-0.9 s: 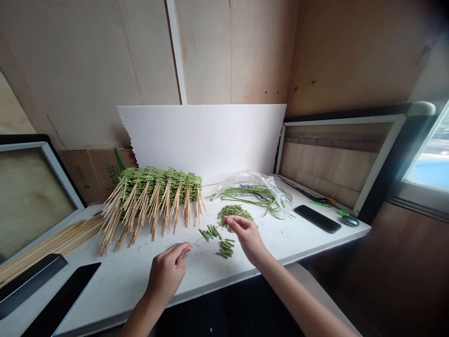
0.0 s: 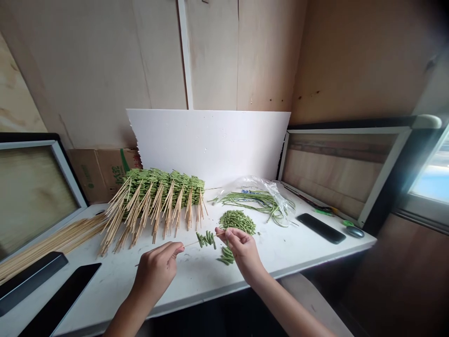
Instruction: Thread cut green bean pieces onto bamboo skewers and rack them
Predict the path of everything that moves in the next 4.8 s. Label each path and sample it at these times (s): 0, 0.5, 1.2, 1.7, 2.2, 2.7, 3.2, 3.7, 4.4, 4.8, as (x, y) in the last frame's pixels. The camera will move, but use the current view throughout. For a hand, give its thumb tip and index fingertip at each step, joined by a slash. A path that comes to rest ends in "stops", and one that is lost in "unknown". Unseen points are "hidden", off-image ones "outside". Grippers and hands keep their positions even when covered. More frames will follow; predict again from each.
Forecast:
cut green bean piece: hidden hidden hidden hidden hidden (230, 246) (229, 226) stops
left hand: (175, 249)/(183, 250) (182, 251)/(188, 254) (184, 249)/(190, 254) (187, 247)/(190, 254) (188, 249)/(191, 259) (185, 248)/(188, 256) (187, 248)/(189, 255) (188, 249)/(190, 256) (188, 250)/(193, 255) (188, 250)/(194, 255)
right hand: (228, 231)/(224, 233) (230, 228)/(225, 228) (224, 233)/(220, 235) (218, 242)/(218, 238) (221, 241)/(220, 242) (233, 244)/(231, 248) (230, 226)/(227, 227) (232, 225)/(227, 227) (231, 225)/(225, 229) (231, 224)/(227, 225)

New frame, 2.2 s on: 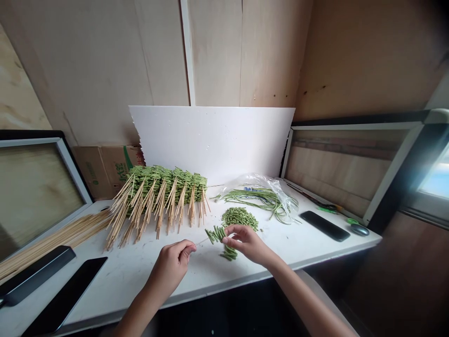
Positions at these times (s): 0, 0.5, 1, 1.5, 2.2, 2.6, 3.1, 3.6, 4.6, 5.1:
cut green bean piece: hidden (233, 242) (233, 223) (233, 224) (231, 225) (232, 223) (230, 224) (230, 226) (233, 221) (228, 224)
left hand: (192, 245)/(194, 254) (189, 244)/(191, 251) (191, 244)/(193, 251) (192, 244)/(194, 251) (191, 246)/(197, 250) (192, 245)/(198, 251) (191, 248)/(200, 249) (191, 250)/(201, 251) (193, 250)/(199, 253) (188, 256)/(197, 260)
right hand: (225, 237)/(223, 238) (236, 241)/(234, 244) (234, 222)/(230, 223) (236, 221)/(230, 223) (234, 222)/(228, 225) (234, 221)/(230, 221) (233, 223)/(229, 223) (234, 224)/(230, 225) (237, 221)/(232, 222) (233, 226)/(230, 226)

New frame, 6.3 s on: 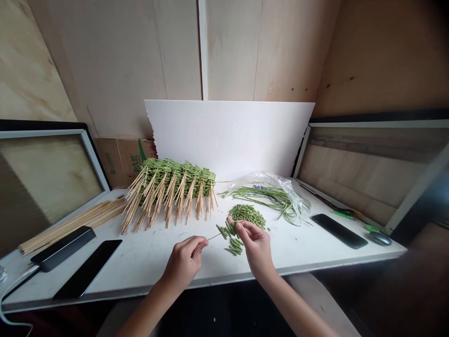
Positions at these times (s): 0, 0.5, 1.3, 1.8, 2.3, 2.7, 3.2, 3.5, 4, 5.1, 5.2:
bamboo skewer with green bean pieces: (222, 232) (214, 222) (217, 226) (218, 229) (219, 230) (219, 231) (220, 234) (216, 225) (214, 222) (220, 230) (220, 230)
cut green bean piece: hidden hidden hidden hidden hidden hidden hidden hidden (236, 242) (241, 217) (240, 218)
left hand: (201, 240)/(206, 245) (197, 232)/(198, 237) (199, 235)/(201, 242) (201, 238)/(203, 243) (201, 239)/(204, 242) (199, 240)/(204, 242) (202, 242)/(206, 246) (198, 235)/(200, 240) (197, 234)/(198, 238) (202, 238)/(205, 244) (201, 239)/(205, 244)
right hand: (237, 224)/(235, 225) (236, 227)/(234, 229) (240, 222)/(238, 222) (245, 216)/(239, 217) (244, 216)/(239, 217) (241, 219)/(237, 219) (237, 223)/(234, 225) (238, 219)/(232, 218) (234, 240)/(239, 247) (244, 216)/(238, 218) (244, 216)/(238, 218)

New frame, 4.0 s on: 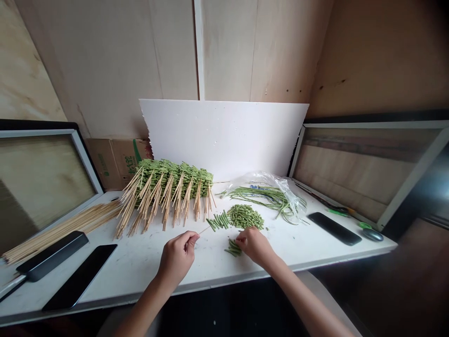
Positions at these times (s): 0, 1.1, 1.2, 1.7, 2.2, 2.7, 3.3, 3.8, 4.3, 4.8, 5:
bamboo skewer with green bean pieces: (213, 224) (219, 231) (219, 231) (218, 232) (220, 234) (215, 225) (218, 228) (220, 231) stops
cut green bean piece: (235, 242) (240, 218) (240, 218) (237, 220) (234, 225) hidden hidden hidden hidden hidden hidden
left hand: (196, 236)/(197, 240) (201, 240)/(204, 246) (200, 241)/(204, 246) (200, 243)/(205, 245) (201, 244)/(206, 247) (198, 238)/(200, 242) (199, 239)/(203, 244) (201, 241)/(205, 246) (201, 242)/(205, 245) (202, 244)/(207, 246) (202, 245)/(208, 247)
right hand: (233, 241)/(238, 247) (244, 217)/(238, 219) (243, 217)/(238, 218) (240, 220)/(236, 219) (237, 223)/(233, 221) (233, 230)/(232, 229) (236, 225)/(236, 222) (245, 216)/(239, 218) (242, 217)/(235, 219) (240, 219)/(236, 219) (239, 221)/(233, 220)

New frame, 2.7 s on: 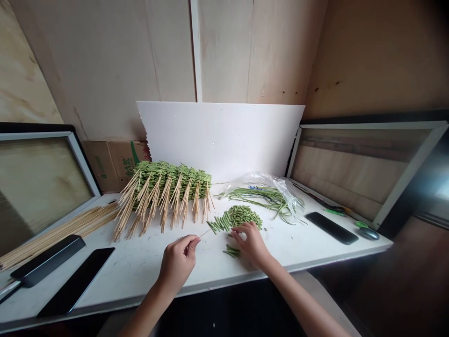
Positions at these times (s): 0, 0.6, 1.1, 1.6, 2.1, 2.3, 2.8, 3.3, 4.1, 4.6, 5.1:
bamboo skewer with green bean pieces: (215, 227) (217, 229) (220, 232) (219, 233) (221, 235) (220, 235) (215, 225) (217, 227) stops
left hand: (197, 239)/(200, 244) (199, 241)/(202, 246) (201, 242)/(204, 248) (200, 243)/(204, 246) (201, 246)/(207, 248) (201, 247)/(207, 249) (196, 239)/(200, 243) stops
right hand: (233, 231)/(231, 231) (236, 226)/(235, 223) (244, 217)/(238, 219) (241, 218)/(234, 220) (239, 220)/(235, 220) (238, 222)/(232, 221) (231, 235)/(231, 241) (232, 240)/(233, 245) (234, 248)/(232, 248) (235, 245)/(231, 247) (234, 246)/(228, 246)

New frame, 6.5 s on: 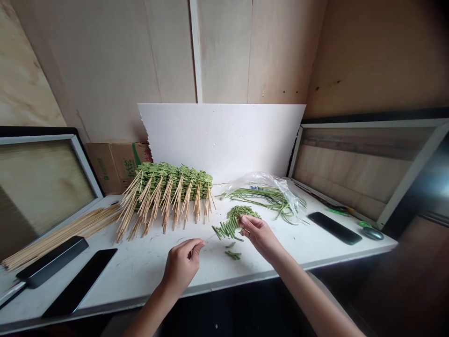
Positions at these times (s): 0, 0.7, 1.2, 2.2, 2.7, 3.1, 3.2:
bamboo skewer with green bean pieces: (220, 232) (218, 233) (219, 232) (163, 188) (144, 170) stops
left hand: (201, 243)/(204, 246) (199, 244)/(204, 246) (200, 243)/(204, 246) (169, 210)/(172, 209) (151, 172)/(146, 170) unknown
right hand: (243, 219)/(239, 222) (238, 222)/(235, 221) (239, 222)/(234, 221) (242, 238)/(241, 241) stops

